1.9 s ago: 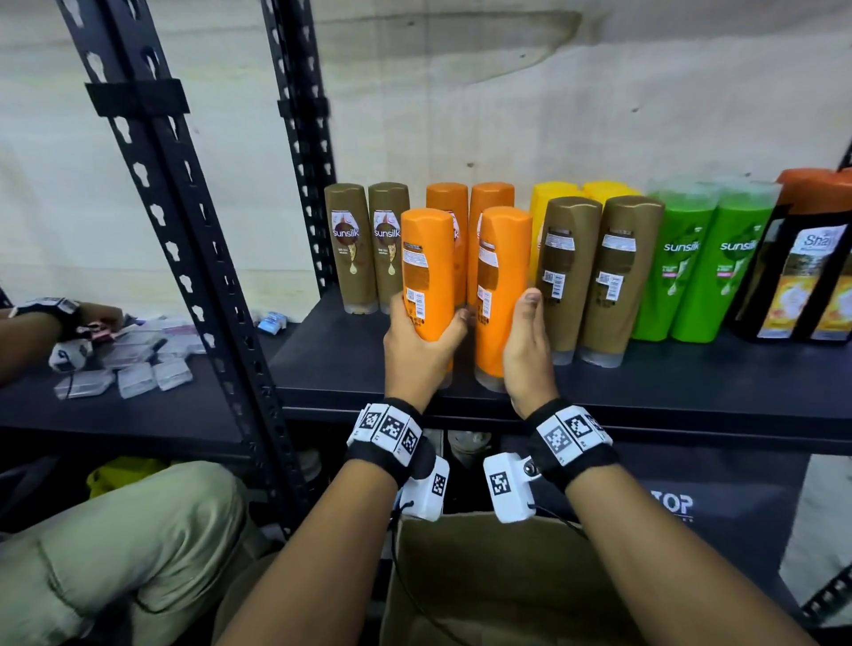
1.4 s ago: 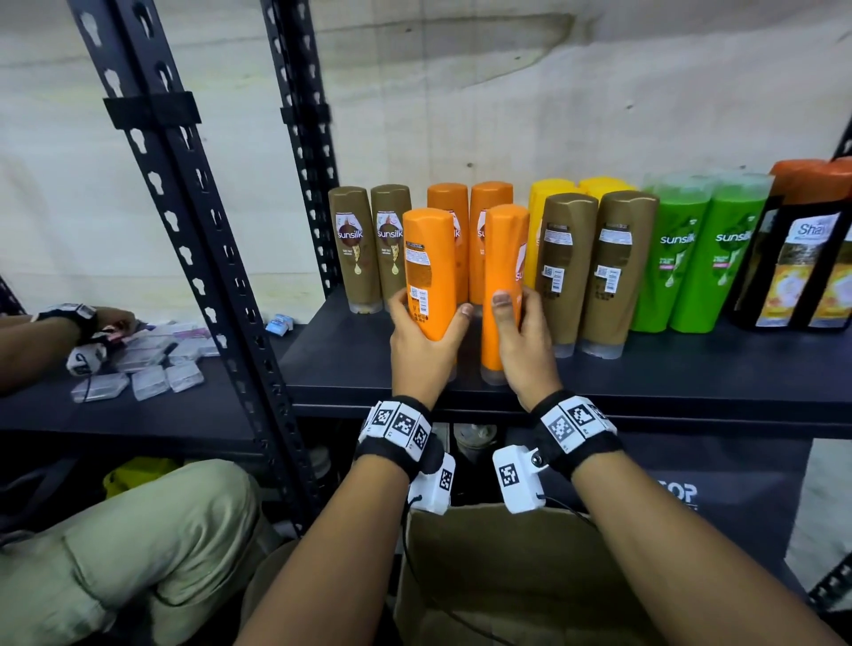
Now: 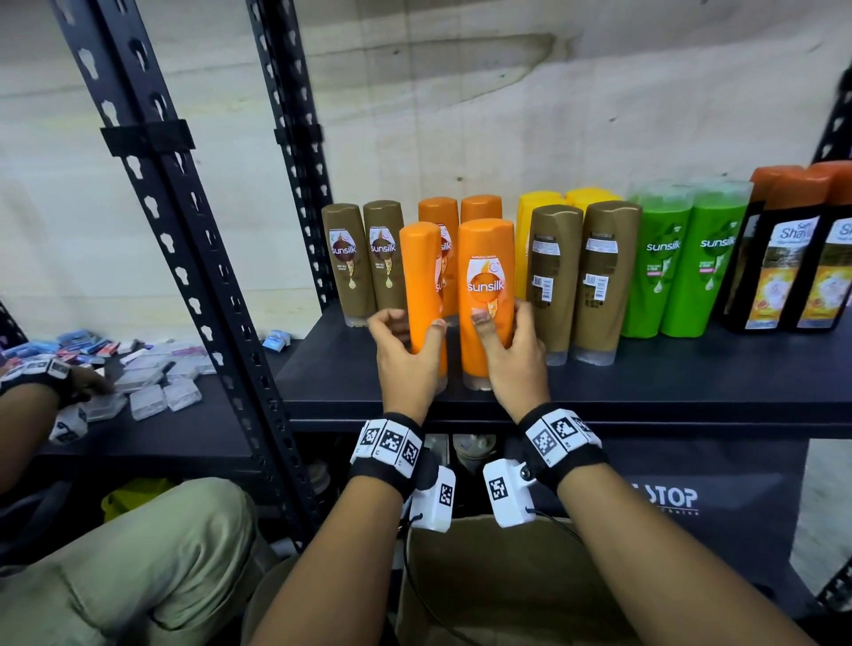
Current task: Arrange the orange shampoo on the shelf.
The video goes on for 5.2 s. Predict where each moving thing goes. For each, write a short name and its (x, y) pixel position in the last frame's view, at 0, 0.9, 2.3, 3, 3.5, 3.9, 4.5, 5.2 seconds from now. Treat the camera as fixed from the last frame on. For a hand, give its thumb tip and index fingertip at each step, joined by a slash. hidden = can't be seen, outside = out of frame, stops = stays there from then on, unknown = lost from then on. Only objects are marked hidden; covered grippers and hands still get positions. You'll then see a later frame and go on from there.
orange Sunsilk bottle: (425, 305) (430, 305) (431, 300) (434, 278) stops
orange Sunsilk bottle: (486, 302) (487, 303) (482, 298) (477, 274) (477, 271) (477, 270) (482, 267) (489, 269)
left hand: (439, 320)/(407, 311) (428, 307)/(425, 301) (456, 298)/(406, 252) (458, 273)/(411, 236) (459, 269)/(413, 234) (460, 268)/(414, 234) (447, 294)/(426, 283) (534, 300)/(512, 286)
right hand: (481, 312)/(498, 298) (479, 316)/(493, 306) (465, 293)/(504, 211) (469, 269)/(501, 198) (471, 269)/(502, 197) (471, 268)/(503, 198) (466, 301)/(479, 262) (609, 314)/(610, 301)

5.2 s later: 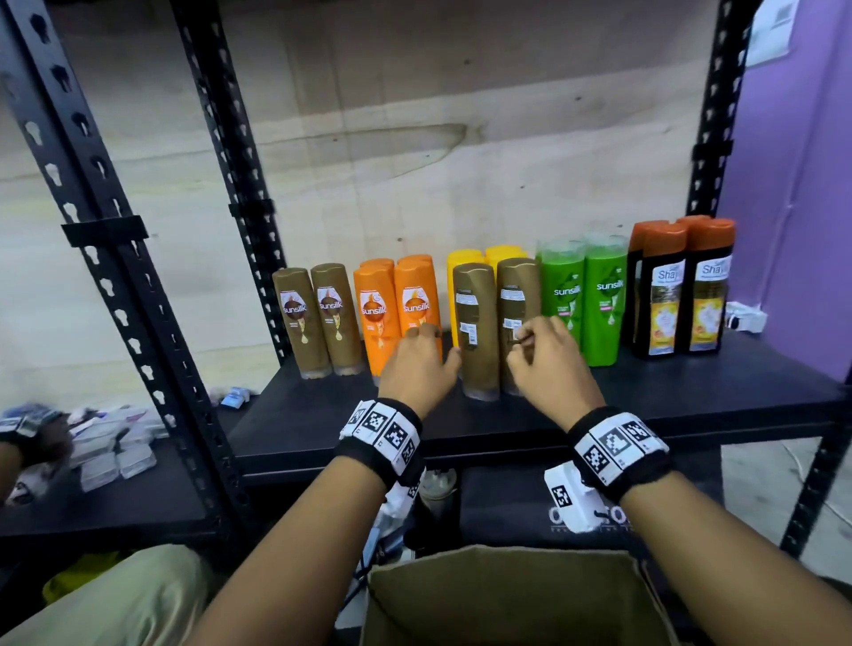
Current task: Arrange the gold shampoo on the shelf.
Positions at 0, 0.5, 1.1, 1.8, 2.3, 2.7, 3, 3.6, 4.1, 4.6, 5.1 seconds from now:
gold Sunsilk bottle: (477, 330) (476, 329) (477, 330) (465, 348) (467, 349) (466, 348) (446, 348) (306, 355) (265, 372) (266, 372) (264, 365)
gold Sunsilk bottle: (520, 324) (520, 326) (517, 328) (538, 341) (539, 342) (539, 342) (530, 344) (406, 354) (337, 373) (323, 368) (314, 362)
left hand: (458, 345)/(441, 333) (493, 360)/(456, 320) (495, 365)/(458, 339) (485, 388)/(445, 363) (488, 359)/(464, 341) (493, 351)/(467, 321) (471, 349)/(446, 327) (336, 346)/(312, 331) (293, 373)/(267, 354) (291, 371)/(271, 353) (290, 365)/(270, 349)
right hand: (520, 352)/(521, 341) (516, 367)/(541, 329) (513, 367)/(532, 349) (536, 382)/(554, 368) (524, 358)/(550, 332) (516, 336)/(530, 320) (504, 335)/(521, 319) (379, 351)/(399, 326) (310, 369)/(336, 338) (298, 369)/(322, 340) (311, 345)/(316, 336)

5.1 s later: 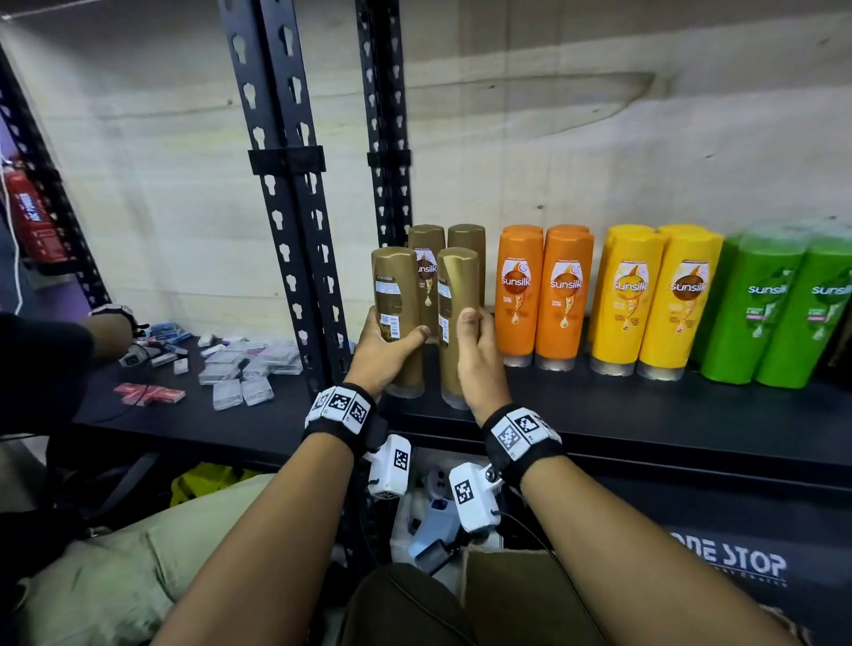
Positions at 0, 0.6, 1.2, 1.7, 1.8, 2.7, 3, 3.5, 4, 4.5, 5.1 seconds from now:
gold Sunsilk bottle: (398, 322) (398, 321) (398, 321) (395, 326) (396, 326) (399, 331) (399, 331) (398, 332) (404, 328) (412, 309) (419, 296)
gold Sunsilk bottle: (458, 328) (458, 327) (455, 329) (453, 331) (454, 331) (453, 330) (453, 330) (454, 330) (451, 328) (454, 308) (457, 299)
left hand: (428, 326)/(403, 306) (428, 328)/(404, 309) (425, 329)/(379, 316) (423, 342)/(377, 322) (417, 347)/(381, 323) (375, 342)/(407, 343) (378, 338)/(407, 341) (410, 324)/(372, 271) (424, 327)/(382, 278) (431, 308)/(392, 271) (436, 296)/(400, 263)
right hand: (466, 309)/(459, 300) (459, 327)/(469, 317) (442, 343)/(465, 321) (451, 337)/(465, 324) (451, 336)/(465, 324) (446, 337)/(463, 328) (447, 338)/(463, 327) (441, 316)/(483, 251) (444, 319)/(471, 242) (451, 303)/(476, 232) (453, 300)/(481, 226)

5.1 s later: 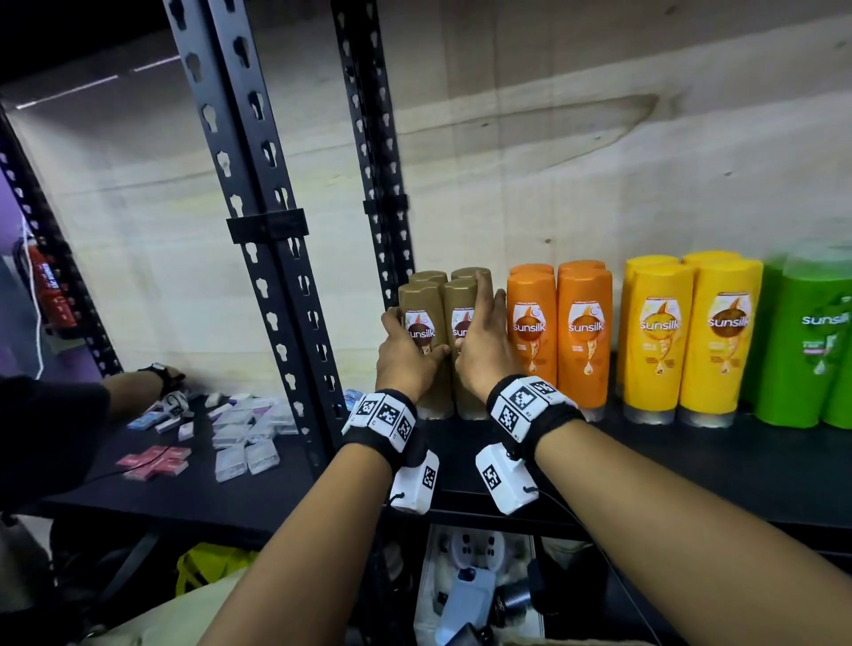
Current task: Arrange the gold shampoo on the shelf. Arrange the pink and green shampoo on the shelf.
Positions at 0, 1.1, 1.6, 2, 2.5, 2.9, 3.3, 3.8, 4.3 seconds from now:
left hand: (443, 348)/(402, 314) (443, 345)/(404, 312) (445, 367)/(426, 351) (490, 414)/(487, 424) (571, 402)/(564, 423) (579, 252)/(570, 275) (560, 129)/(559, 156) outside/(543, 36) outside
right hand: (461, 351)/(485, 271) (456, 345)/(493, 272) (466, 371)/(477, 343) (562, 436)/(565, 451) (670, 438)/(664, 451) (634, 287)/(625, 300) (602, 147)/(597, 164) outside outside

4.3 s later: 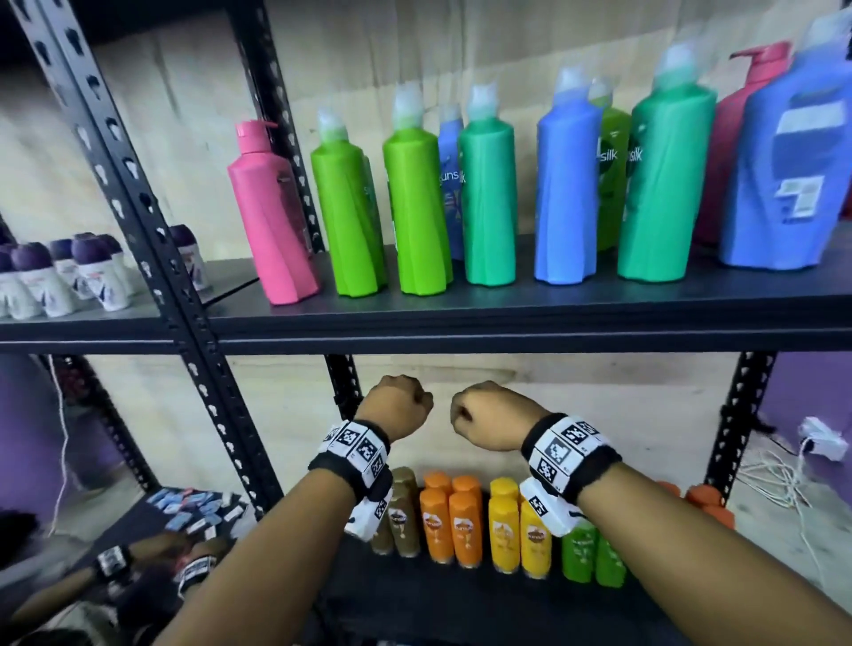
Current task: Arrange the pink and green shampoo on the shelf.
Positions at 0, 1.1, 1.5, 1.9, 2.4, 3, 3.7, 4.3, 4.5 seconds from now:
pink pump shampoo bottle: (272, 224) (273, 225) (277, 227) (265, 232) (346, 231) (417, 221) (413, 212) (406, 207) (391, 203)
lime green pump shampoo bottle: (349, 216) (343, 217) (350, 220) (351, 214) (439, 184) (520, 174) (559, 154) (558, 176) (568, 169)
left hand: (427, 393)/(415, 408) (293, 222)/(228, 179) (302, 217)/(229, 177) (281, 199)/(218, 173) (371, 194)/(332, 179) (446, 180)/(403, 173) (442, 180)/(407, 181) (407, 195)/(379, 187) (444, 157)/(442, 160)
right hand: (460, 421)/(461, 429) (308, 213)/(358, 144) (311, 202)/(367, 136) (318, 185)/(376, 123) (409, 142)/(486, 76) (498, 128)/(582, 59) (536, 106)/(627, 31) (534, 133)/(625, 58) (547, 124)/(643, 49)

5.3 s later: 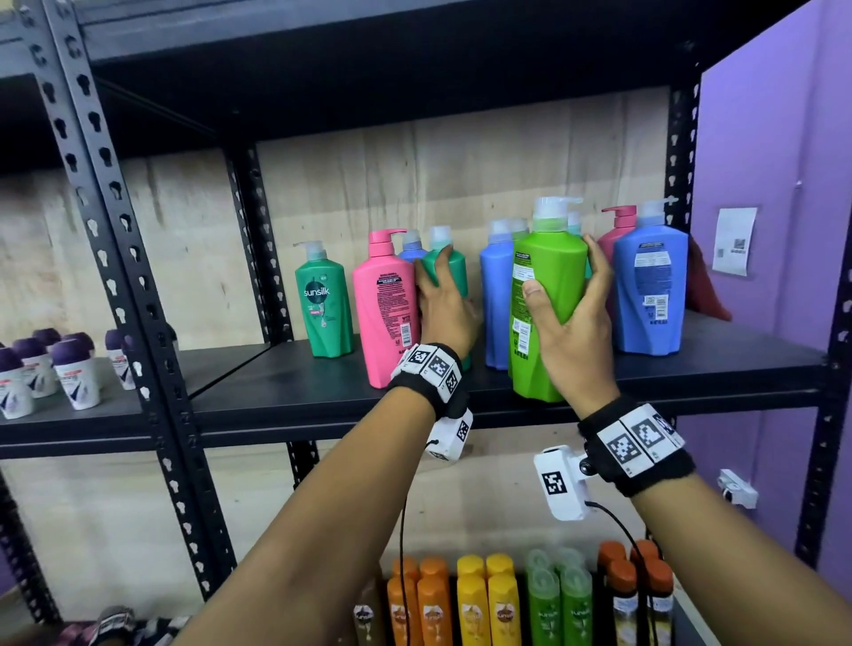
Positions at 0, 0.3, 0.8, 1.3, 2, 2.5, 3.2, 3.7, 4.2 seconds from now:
lime green pump shampoo bottle: (547, 313) (538, 312) (518, 319) (471, 316) (460, 312) stops
teal green pump shampoo bottle: (446, 308) (451, 312) (446, 317) (412, 329) (410, 330) (412, 326) (414, 329) (389, 325) (254, 333)
teal green pump shampoo bottle: (583, 260) (583, 260) (583, 260) (583, 260) (583, 260) (562, 297) (569, 300) (522, 282) (292, 325)
left hand: (465, 304)/(449, 252) (469, 308)/(444, 253) (470, 310)/(430, 257) (436, 317)/(369, 271) (436, 317)/(370, 273) (441, 313)/(377, 270) (441, 312)/(376, 270) (417, 302)/(343, 259) (286, 311)/(212, 272)
right hand: (533, 282)/(587, 243) (525, 284)/(578, 245) (514, 285)/(556, 248) (464, 286)/(489, 244) (473, 274)/(481, 249) (536, 271)/(580, 231) (550, 269)/(605, 238) (508, 243)/(563, 199) (327, 283)/(376, 239)

